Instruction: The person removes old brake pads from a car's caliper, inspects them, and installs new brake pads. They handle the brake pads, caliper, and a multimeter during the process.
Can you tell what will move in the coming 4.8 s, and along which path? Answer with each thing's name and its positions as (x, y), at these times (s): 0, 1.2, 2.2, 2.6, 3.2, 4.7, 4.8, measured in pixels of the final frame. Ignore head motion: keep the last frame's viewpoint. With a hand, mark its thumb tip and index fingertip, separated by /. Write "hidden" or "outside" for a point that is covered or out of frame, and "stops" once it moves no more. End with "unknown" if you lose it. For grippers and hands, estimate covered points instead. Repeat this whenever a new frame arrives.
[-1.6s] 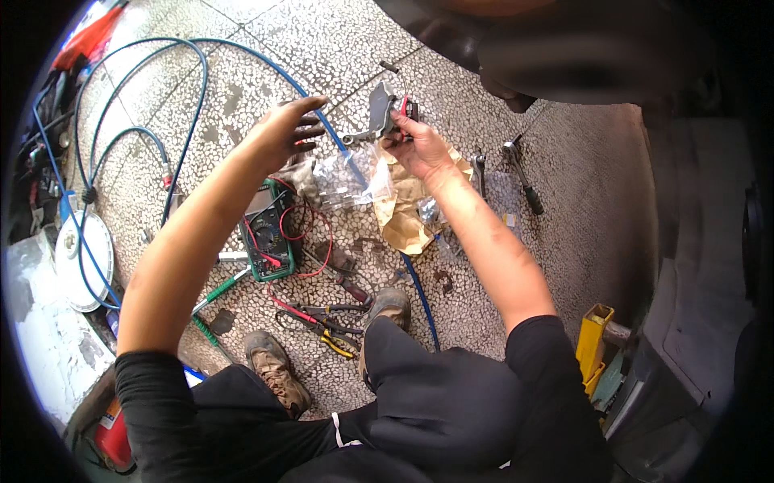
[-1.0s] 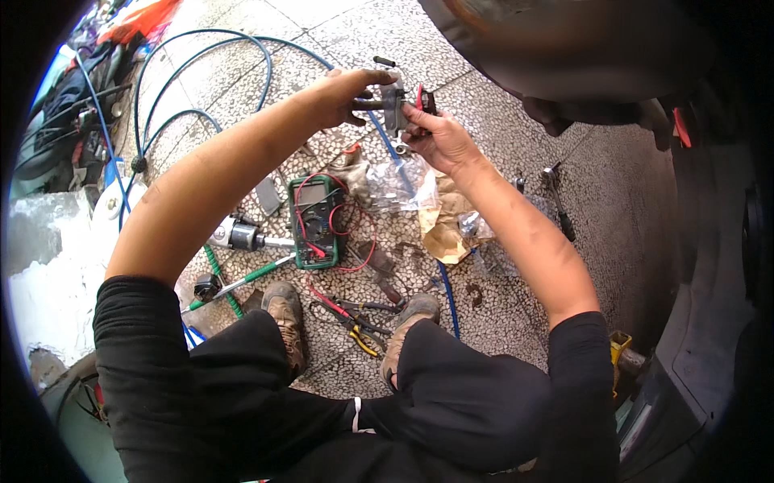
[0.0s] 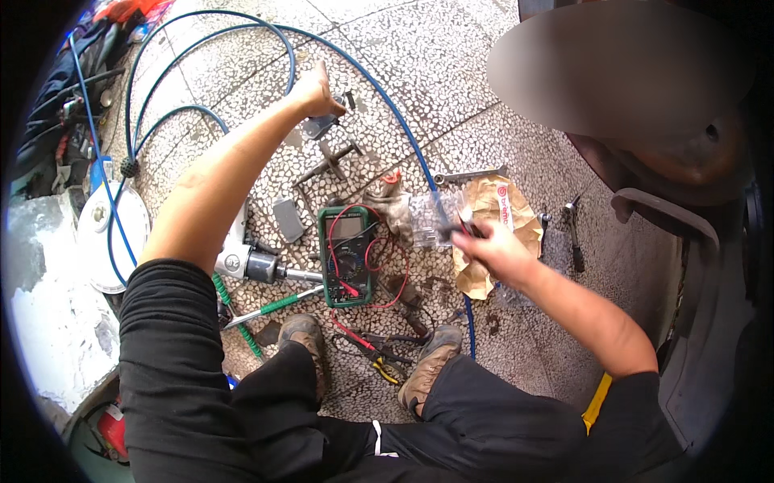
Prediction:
red, black and silver grease packet: (466, 227) (516, 232) (547, 232) (490, 221) (492, 216) (418, 223) (367, 228)
left hand: (345, 111)/(317, 61) (335, 94)/(310, 68) (412, 151)/(423, 161) (259, 154)/(284, 146) (231, 186)/(255, 174) (256, 219)/(269, 178) (235, 192)/(234, 165)
right hand: (450, 236)/(445, 234) (501, 240)/(492, 231) (539, 237)/(536, 233) (477, 237)/(471, 229) (474, 229)/(472, 223) (404, 242)/(398, 228) (345, 254)/(353, 218)

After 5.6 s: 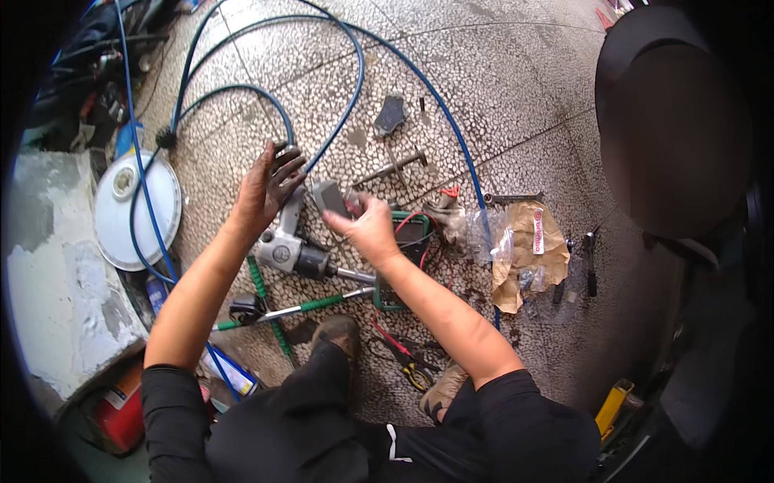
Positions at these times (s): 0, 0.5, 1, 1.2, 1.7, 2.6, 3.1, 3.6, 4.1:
dark grey brake pad: (330, 200) (340, 200) (358, 204) (353, 210) (404, 244) (419, 245) stops
red, black and silver grease packet: (354, 205) (370, 194) (399, 203) (427, 202) (500, 236) (495, 235) (494, 243) (494, 241) (489, 236)
left hand: (269, 147)/(292, 144) (267, 164)/(380, 151) (283, 161)/(385, 158) (294, 156)/(386, 160) (401, 208)/(423, 189) (438, 280)/(431, 202) stops
right hand: (328, 219)/(346, 204) (349, 210)/(342, 203) (385, 207)/(389, 186) (398, 219)/(409, 190) (504, 232)/(493, 226) (506, 250)/(482, 237) (505, 239)/(482, 242) (495, 245)/(480, 240) (493, 241)/(482, 239)

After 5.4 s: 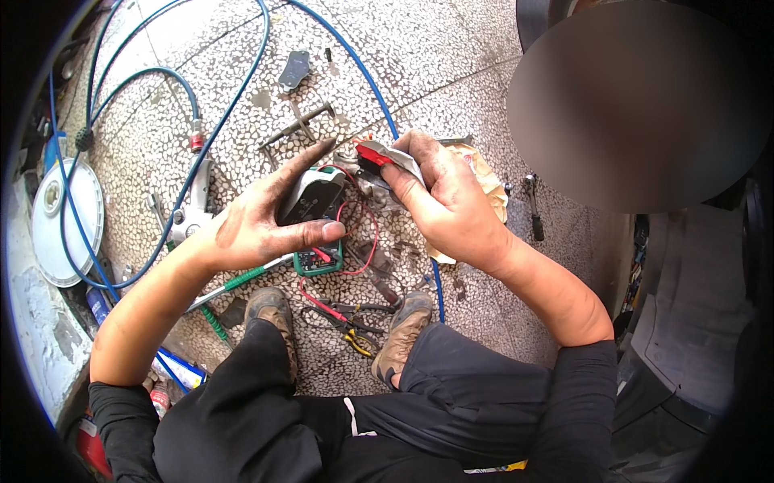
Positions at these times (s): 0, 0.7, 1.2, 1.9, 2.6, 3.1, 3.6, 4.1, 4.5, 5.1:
left hand: (339, 235)/(329, 148) (343, 241)/(334, 151) (348, 241)/(338, 150) (345, 249)/(337, 139) (347, 241)/(336, 130) (346, 241)/(335, 132) (346, 241)/(336, 134) stops
right hand: (388, 174)/(384, 164) (378, 179)/(370, 169) (377, 179)/(369, 174) (379, 173)/(372, 168) (381, 155)/(369, 148) (392, 151)/(385, 157) (382, 164)/(381, 159) (386, 166)/(382, 156) (383, 165)/(379, 157) (377, 168)/(377, 163)

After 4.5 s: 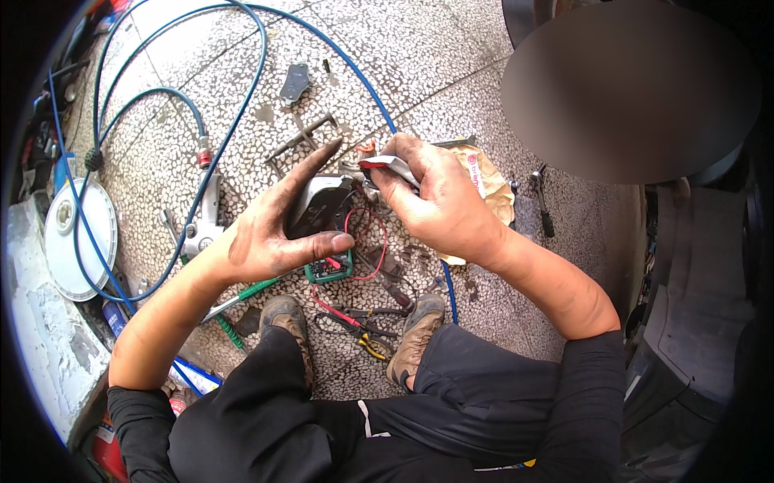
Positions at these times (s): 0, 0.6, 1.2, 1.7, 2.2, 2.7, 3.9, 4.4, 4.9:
dark grey brake pad: (319, 206) (322, 205) (314, 200) (244, 120) (277, 123) (313, 106) (302, 122) stops
red, black and silver grease packet: (387, 169) (380, 172) (387, 154) (344, 129) (347, 138) (395, 103) (371, 112) stops
left hand: (348, 248)/(334, 149) (348, 252)/(336, 151) (343, 245)/(324, 128) (187, 113)/(219, 58) (224, 127)/(225, 55) (239, 163)/(241, 68) (218, 150)/(251, 70) (158, 99)/(261, 65) (158, 83)/(253, 64)
right hand: (380, 173)/(375, 165) (374, 176)/(374, 171) (372, 169)/(370, 154) (319, 122)/(305, 123) (319, 135)/(298, 132) (369, 104)/(343, 107) (354, 113)/(327, 123) stops

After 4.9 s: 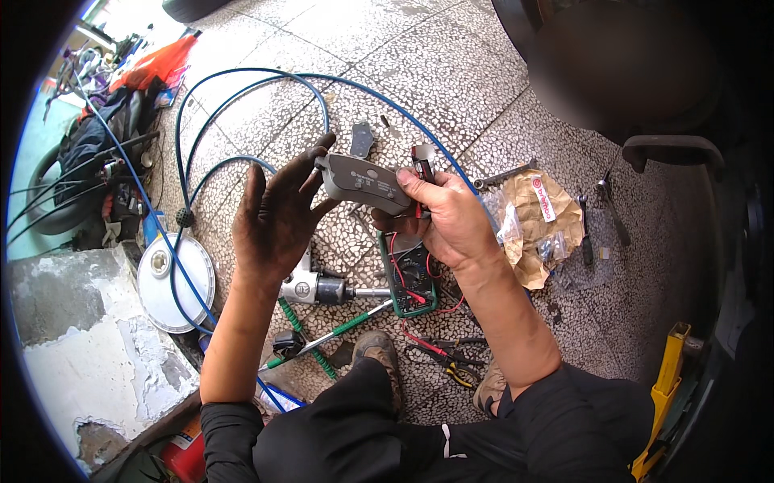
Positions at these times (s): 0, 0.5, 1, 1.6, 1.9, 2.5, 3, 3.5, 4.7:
dark grey brake pad: (366, 184) (369, 179) (370, 183) (375, 183) (372, 157) (327, 214) (399, 158) (406, 141) (408, 143)
red, black and silver grease packet: (423, 163) (426, 161) (421, 172) (421, 171) (427, 160) (375, 205) (445, 159) (440, 144) (437, 172)
left hand: (245, 167)/(317, 145) (313, 219)/(319, 147) (328, 206)/(329, 152) (286, 187)/(334, 149) (230, 166)/(264, 119) (266, 125)/(321, 132) (269, 135)/(333, 131) (291, 164)/(371, 177) (293, 171)/(381, 177)
right hand: (405, 172)/(391, 180) (407, 170)/(391, 179) (407, 176)/(391, 185) (408, 175)/(395, 183) (407, 165)/(388, 167) (351, 214)/(341, 219) (409, 163)/(396, 164) (413, 149)/(420, 143) (411, 162)/(418, 147)

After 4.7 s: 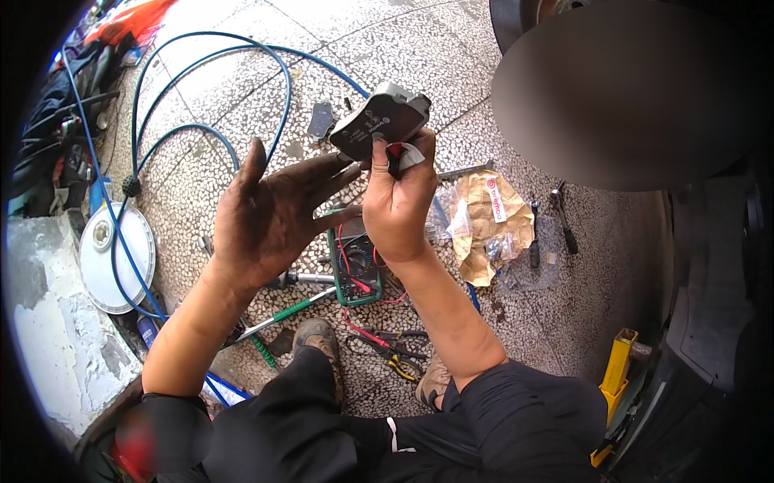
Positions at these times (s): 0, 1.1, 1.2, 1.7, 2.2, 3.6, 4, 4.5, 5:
dark grey brake pad: (379, 122) (334, 147) (339, 145) (350, 138) (382, 132) (396, 129) (382, 135) (374, 143) (385, 144)
red, black and silver grease packet: (404, 156) (385, 157) (390, 153) (400, 147) (414, 140) (411, 122) (390, 129) (381, 138) (487, 192)
left hand: (253, 136)/(345, 154) (262, 117)/(337, 173) (262, 118)/(337, 168) (266, 125)/(338, 167) (320, 213)/(304, 132) (261, 149)/(260, 121) (272, 155)/(267, 135) (272, 172)/(266, 156) (297, 127)/(300, 106)
right hand: (378, 142)/(388, 127) (342, 166)/(338, 133) (347, 160)/(342, 129) (363, 150)/(355, 124) (396, 135)/(381, 144) (398, 126)/(397, 136) (382, 133)/(389, 136) (378, 141)/(386, 145) (475, 198)/(480, 207)

